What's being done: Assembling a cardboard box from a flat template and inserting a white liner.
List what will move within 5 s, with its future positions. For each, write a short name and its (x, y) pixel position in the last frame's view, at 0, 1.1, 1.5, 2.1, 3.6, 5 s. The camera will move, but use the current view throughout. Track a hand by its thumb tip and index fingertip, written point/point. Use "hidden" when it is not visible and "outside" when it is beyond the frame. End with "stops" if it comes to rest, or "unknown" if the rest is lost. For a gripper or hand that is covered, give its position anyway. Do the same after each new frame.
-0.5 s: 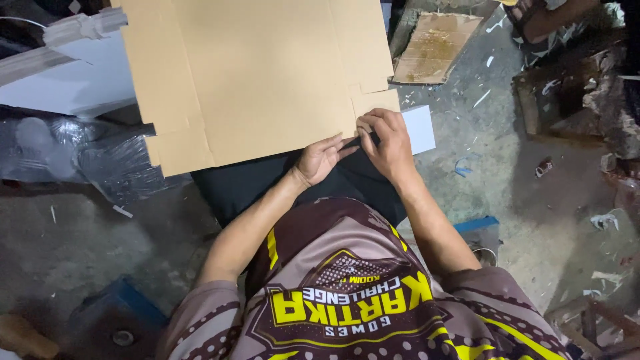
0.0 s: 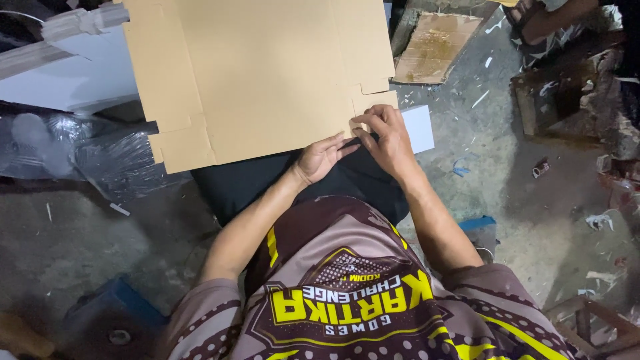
left hand: (344, 134)/(353, 121) (345, 133)/(353, 117) (332, 140)/(346, 140) (143, 159)/(136, 158) (217, 162)/(216, 171) (219, 164)/(221, 162)
right hand: (355, 130)/(354, 117) (358, 121)/(356, 120) (410, 83)/(407, 80) (400, 70)/(401, 65) (222, 169)/(216, 154) (219, 161)/(218, 155)

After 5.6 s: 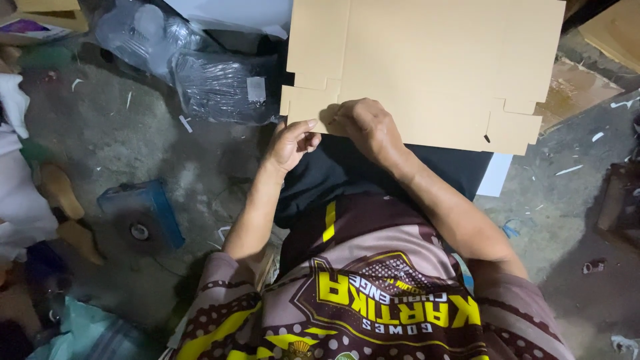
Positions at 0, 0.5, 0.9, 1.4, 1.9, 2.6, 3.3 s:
flat brown cardboard box template: (422, 55) (423, 45) (420, 39) (421, 40) (408, 50) (408, 38) (413, 29)
left hand: (315, 126)/(317, 122) (305, 115)/(298, 125) (295, 111)/(296, 114) (290, 110)/(288, 106) (277, 76)/(263, 62) outside outside
right hand: (339, 116)/(338, 116) (525, 92)/(518, 99) (605, 124)/(591, 129) (554, 117)/(546, 119) (549, 108)/(548, 101) outside outside

